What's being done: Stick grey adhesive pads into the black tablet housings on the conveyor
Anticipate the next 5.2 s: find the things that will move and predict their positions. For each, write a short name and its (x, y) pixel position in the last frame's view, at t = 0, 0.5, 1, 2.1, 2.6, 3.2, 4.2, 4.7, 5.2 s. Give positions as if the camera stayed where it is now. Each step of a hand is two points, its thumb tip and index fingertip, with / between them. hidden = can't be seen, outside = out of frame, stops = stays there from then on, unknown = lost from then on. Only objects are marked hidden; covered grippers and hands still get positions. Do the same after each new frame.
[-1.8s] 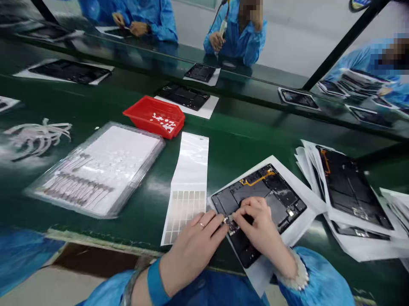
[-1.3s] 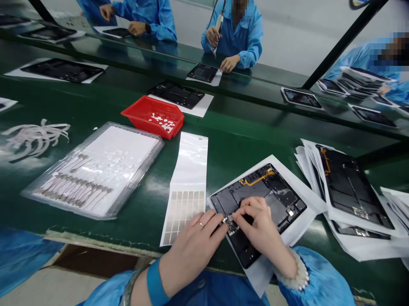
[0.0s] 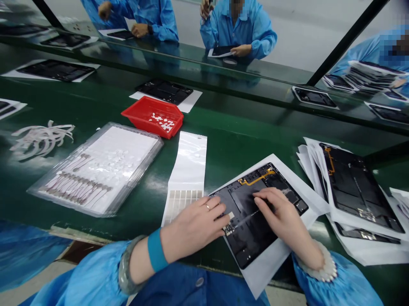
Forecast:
black tablet housing: (259, 212) (271, 204) (267, 204) (265, 209) (199, 235) stops
small component with thin wires: hidden (87, 156) (87, 156) (87, 156) (85, 156) (81, 155) (117, 187) (114, 190) (119, 190)
left hand: (224, 230)/(228, 219) (226, 229)/(230, 220) (228, 234)/(230, 220) (230, 247)/(234, 215) (88, 161)/(94, 161) (66, 159)/(78, 162) (93, 196)/(107, 189) (92, 204)/(105, 197) (93, 193)/(102, 197)

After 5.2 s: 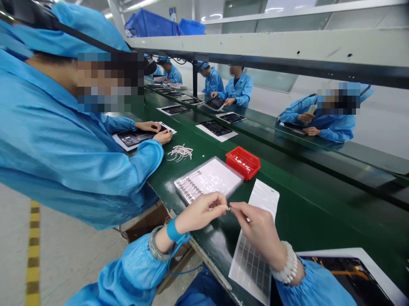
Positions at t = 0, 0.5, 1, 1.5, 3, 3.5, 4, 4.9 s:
black tablet housing: (348, 279) (348, 279) (348, 279) outside (320, 281) (304, 180) (288, 171) (288, 171)
white protective sheet: (355, 275) (355, 275) (355, 275) (355, 275) (336, 293) (309, 188) (292, 178) (292, 178)
grey adhesive pad: (301, 291) (301, 291) (301, 291) (301, 291) (320, 278) hidden hidden hidden
small component with thin wires: (228, 207) (287, 260) outside outside hidden hidden hidden hidden
left hand: (225, 203)/(223, 207) (273, 253)/(274, 243) outside outside unknown
right hand: (235, 210)/(227, 208) (290, 252)/(286, 262) outside outside (405, 257)/(408, 267) (381, 214)/(385, 214) outside outside

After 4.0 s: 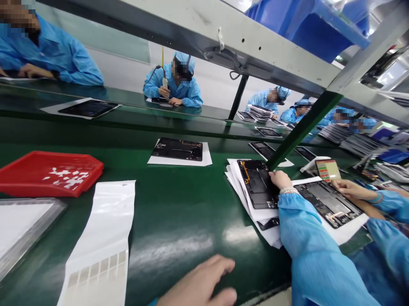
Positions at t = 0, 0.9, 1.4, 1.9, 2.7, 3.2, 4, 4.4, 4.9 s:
black tablet housing: (260, 184) (215, 242) (198, 283) (191, 272) (191, 272) (192, 273) stops
white protective sheet: (257, 189) (204, 250) (196, 278) (195, 261) stops
white backing sheet of grey adhesive pads: (102, 247) (102, 247) (102, 247) (102, 260) (112, 258) (104, 262) stops
grey adhesive pad: hidden hidden hidden hidden (116, 261) (164, 289) (159, 301) stops
left hand: (238, 284)/(243, 266) (159, 235)/(167, 225) (133, 255)/(139, 228) (103, 283)/(105, 251) (122, 260)/(111, 263) outside outside outside outside/(158, 305)
right hand: (267, 173)/(270, 172) (240, 232)/(241, 226) unknown

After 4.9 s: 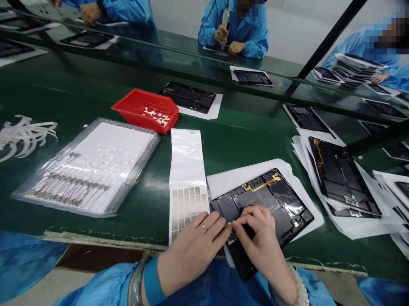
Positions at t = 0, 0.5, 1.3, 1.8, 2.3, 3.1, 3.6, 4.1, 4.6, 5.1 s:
black tablet housing: (262, 219) (263, 220) (269, 215) (270, 215) (272, 216) (275, 219) hidden hidden hidden hidden
small component with thin wires: (75, 155) (75, 155) (75, 155) (75, 155) (75, 155) (75, 155) (77, 153) (80, 151) (90, 176) (80, 181)
left hand: (220, 236)/(231, 227) (230, 246)/(231, 226) (233, 248)/(233, 229) (231, 248)/(227, 219) (233, 248)/(233, 225) (233, 245)/(235, 225) (112, 173)/(121, 174) (64, 156)/(70, 164) (75, 183)/(99, 193) (71, 190)/(93, 188)
right hand: (237, 222)/(236, 229) (258, 209)/(258, 206) (254, 210)/(252, 208) stops

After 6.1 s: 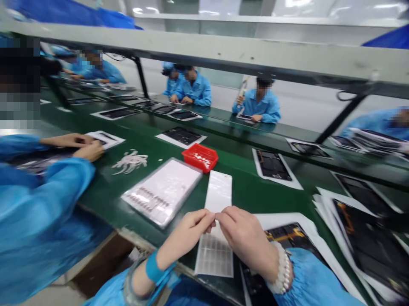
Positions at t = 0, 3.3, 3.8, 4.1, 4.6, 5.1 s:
black tablet housing: (273, 165) (244, 155) (291, 195) (290, 206) (288, 235) (288, 235)
white protective sheet: (276, 169) (245, 158) (287, 204) (285, 219) (279, 253) (279, 253)
right hand: (221, 220)/(214, 224) (256, 159)/(258, 159) (309, 196)/(299, 194) unknown

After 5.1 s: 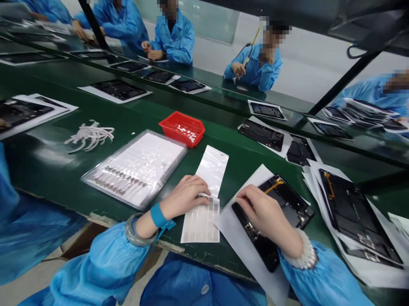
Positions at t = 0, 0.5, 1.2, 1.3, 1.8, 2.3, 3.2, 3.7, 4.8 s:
grey adhesive pad: hidden (220, 203) (248, 232) (247, 232) (247, 231) (247, 231) (250, 229) stops
left hand: (211, 202)/(210, 198) (211, 200)/(210, 193) (241, 249)/(246, 239) (242, 248)/(245, 240) (242, 249)/(245, 240) (245, 250)/(248, 233) (248, 239)/(248, 232) (249, 241)/(249, 235) (246, 241)/(253, 221)
right hand: (236, 199)/(235, 202) (226, 202)/(225, 207) (252, 228)/(252, 236) (251, 228)/(251, 235) (251, 227)/(250, 235) (251, 227)/(250, 235) (263, 214)/(261, 218) stops

